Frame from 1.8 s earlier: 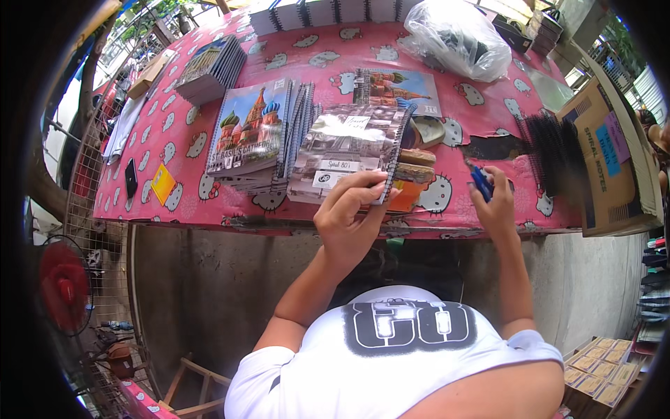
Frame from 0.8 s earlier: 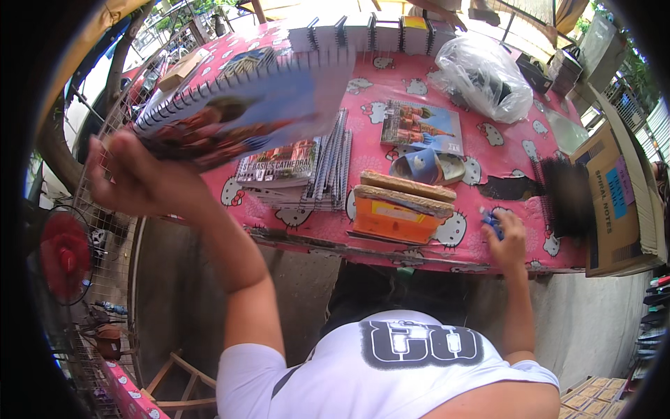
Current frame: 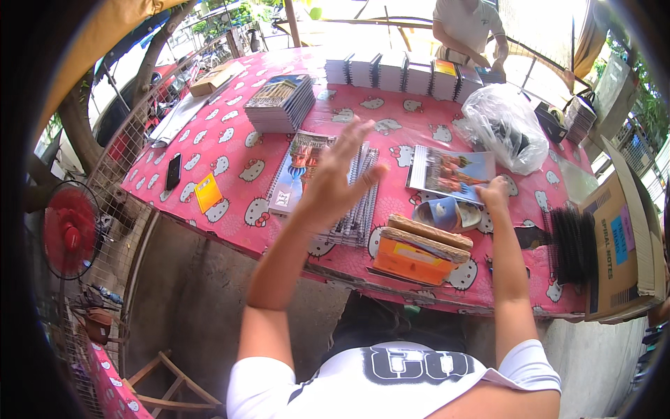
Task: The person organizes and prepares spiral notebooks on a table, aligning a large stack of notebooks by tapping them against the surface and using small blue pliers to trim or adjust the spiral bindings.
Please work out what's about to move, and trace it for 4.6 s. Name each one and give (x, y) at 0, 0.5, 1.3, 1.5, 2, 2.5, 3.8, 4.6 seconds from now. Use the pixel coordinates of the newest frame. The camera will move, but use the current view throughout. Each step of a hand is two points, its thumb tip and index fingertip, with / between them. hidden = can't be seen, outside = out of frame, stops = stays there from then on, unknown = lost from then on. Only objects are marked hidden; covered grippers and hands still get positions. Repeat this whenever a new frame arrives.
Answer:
spiral notebook with cathedral cover: (452, 173) (446, 170) (477, 240) (435, 233) (445, 227) (416, 226) (417, 225) (415, 231)
left hand: (386, 169)/(365, 120) (436, 254)/(444, 223) (416, 218)/(429, 201) (416, 235)/(379, 182) (408, 204)/(399, 190) (496, 246)/(492, 205) (491, 256)/(487, 246) (475, 256)/(482, 247)
right hand: (470, 186)/(492, 183) (467, 187)/(484, 183) (485, 260)/(493, 247) (459, 270)/(468, 255) (547, 211)/(560, 205) (555, 212)/(557, 210) (498, 264)/(499, 251) (497, 258)/(501, 250)

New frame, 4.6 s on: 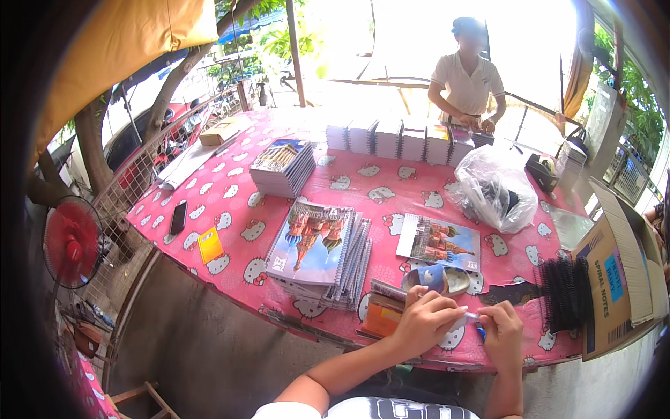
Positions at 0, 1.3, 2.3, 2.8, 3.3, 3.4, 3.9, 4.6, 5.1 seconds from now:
spiral notebook with cathedral cover: (403, 297) (403, 299) (414, 302) (406, 296) (429, 304) (434, 306) (428, 306) (428, 307) (430, 295)
blue slide sandal: (438, 280) (438, 280) (438, 276) (488, 299) (459, 280) (488, 275) (478, 274) (435, 265) (453, 284)
black spiral binding coil: (482, 316) (494, 319) (474, 319) (480, 321) (459, 306) (460, 304) (459, 304) (437, 301) (435, 287)
left hand: (459, 319)/(465, 311) (460, 316)/(458, 317) (459, 319)/(453, 304) (460, 318)/(448, 307) (430, 306)/(419, 291) (427, 305)/(415, 290) (413, 297)/(399, 275) (382, 287)/(379, 269) (403, 292)/(389, 280)
right hand: (481, 319)/(485, 312) (475, 316)/(480, 313) (451, 292)/(456, 282) (486, 300)/(485, 279) (462, 293)/(462, 279) (459, 290)/(458, 276) (448, 284)/(446, 265) (430, 280)/(424, 259) (471, 316)/(482, 296)

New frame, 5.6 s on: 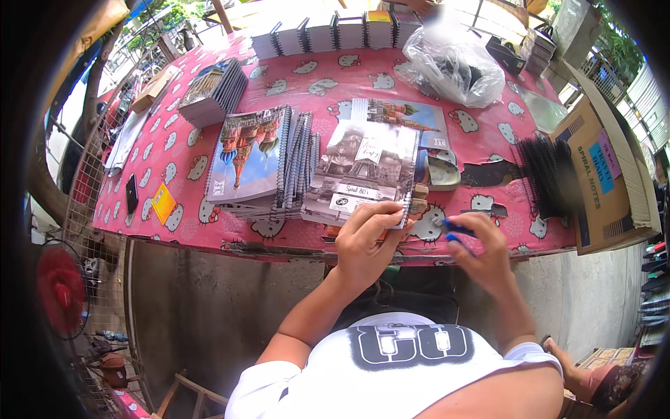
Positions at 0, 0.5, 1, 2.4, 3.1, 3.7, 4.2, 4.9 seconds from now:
spiral notebook with cathedral cover: (366, 170) (366, 179) (252, 154) stops
spiral notebook with cathedral cover: (403, 117) (403, 117) (403, 117) (414, 165) (398, 230) (439, 235) (402, 192) (407, 186)
small blue pliers: (452, 230) (426, 256) (501, 229) stops
left hand: (402, 223)/(401, 215) (388, 218)/(391, 218) (212, 187)/(201, 198) (393, 170)/(369, 156) (364, 239)/(346, 223) (383, 218)/(372, 197) (378, 185)/(322, 145) (434, 201)/(418, 151)
right hand: (451, 244)/(457, 216) (441, 248)/(424, 247) (470, 196)/(478, 180) (452, 166)/(465, 158) (422, 236)/(442, 224) (460, 214)/(470, 203) (422, 224)/(436, 199) (509, 162)/(517, 161)

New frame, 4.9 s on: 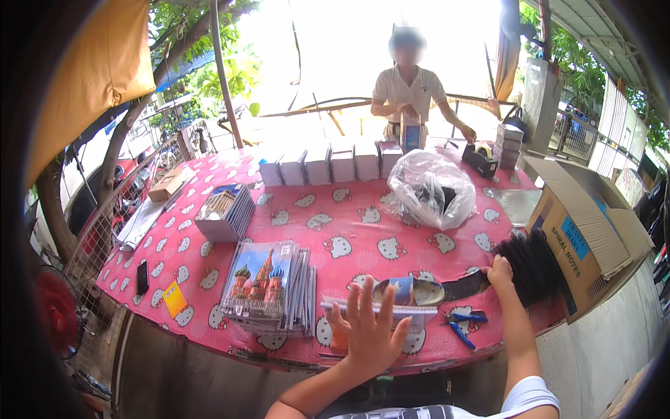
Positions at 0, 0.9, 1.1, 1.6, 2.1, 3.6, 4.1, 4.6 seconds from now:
spiral notebook with cathedral cover: (382, 311) (366, 312) (364, 311) (361, 307) (364, 314) (370, 318) (375, 308) (365, 305)
black spiral binding coil: hidden (430, 305) (437, 307) (435, 307) (436, 311) (448, 324) (446, 309) (439, 305)
left hand: (406, 320)/(387, 284) (421, 320)/(416, 310) (423, 320)/(414, 313) (424, 318)/(414, 311) (426, 317)/(420, 312) (416, 333)/(415, 325) (416, 312)/(411, 304) (420, 312)/(416, 308)
right hand: (488, 264)/(495, 262) (431, 308)/(432, 299) (435, 303)/(439, 295) (435, 314)/(432, 301) (435, 316)/(435, 308) (438, 332)/(433, 325) (438, 306)/(439, 300) (435, 307)/(437, 301)

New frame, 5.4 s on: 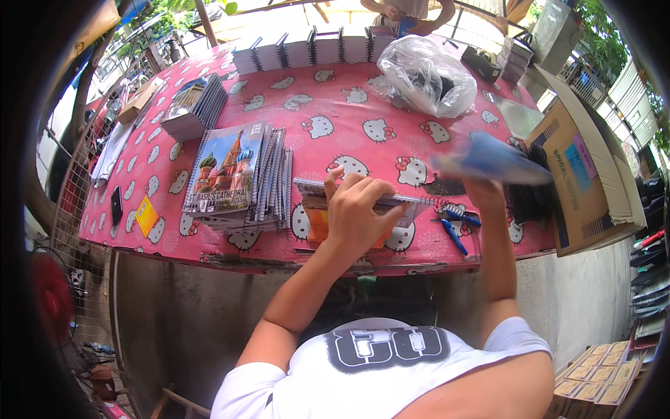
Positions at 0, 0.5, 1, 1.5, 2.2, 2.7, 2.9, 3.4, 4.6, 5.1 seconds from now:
spiral notebook with cathedral cover: (358, 197) (365, 200) (371, 200) (370, 199) (370, 196) (333, 146) (339, 188) (342, 192) (245, 164) (252, 166)
small blue pliers: (453, 226) (453, 226) (453, 226) (453, 226) (453, 226) (451, 227) (450, 227) (394, 263) (448, 217) (448, 217)
blue slide sandal: (492, 163) (469, 173) (403, 163) (370, 159) (364, 145) (432, 122) stops
orange cardboard notebook holder: (322, 223) (322, 223) (322, 223) (322, 223) (322, 223) (322, 223) (322, 223) (322, 223) (381, 121) (371, 108)
black spiral binding coil: (434, 202) (416, 201) (407, 193) (398, 188) (371, 181) (358, 139) (385, 207) (387, 205) hidden hidden
left hand: (403, 208)/(391, 196) (379, 197)/(361, 182) (367, 195)/(350, 181) (352, 195)/(328, 179) (317, 186)/(306, 164) (333, 236)/(318, 233) (372, 237)/(366, 227) (368, 242)/(369, 236) (211, 139)/(207, 136) (227, 155)/(247, 169)
right hand: (436, 175)/(437, 161) (428, 180)/(424, 164) (411, 180)/(407, 163) (385, 169)/(374, 145) (395, 153)/(391, 138) (441, 229)/(453, 206) (439, 235)/(445, 215) (397, 260)/(387, 250) (395, 128)/(420, 106) (261, 165)/(270, 172)

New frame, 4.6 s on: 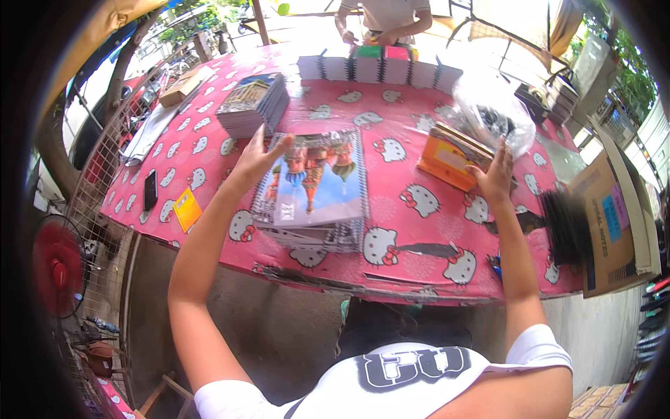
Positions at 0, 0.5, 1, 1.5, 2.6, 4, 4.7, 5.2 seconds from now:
spiral notebook with cathedral cover: (312, 178) (323, 182) (332, 186) (408, 232) hidden hidden hidden hidden
large stack of spiral notebooks: (312, 199) (322, 190) (334, 192) (423, 203) (470, 266) (487, 250) (476, 265) (471, 276)
left hand: (282, 146)/(269, 141) (299, 167)/(315, 184) (298, 175)/(313, 188) (361, 247)/(381, 223) (415, 249)/(474, 207) (432, 253)/(479, 233) (420, 252)/(447, 249) (416, 266)/(430, 265)
right hand: (462, 164)/(487, 146) (338, 185)/(339, 191) (357, 175)/(346, 188) (442, 273)/(463, 216) (448, 330)/(525, 302) (481, 283)/(506, 206) (435, 319)/(459, 299) (419, 322)/(447, 304)

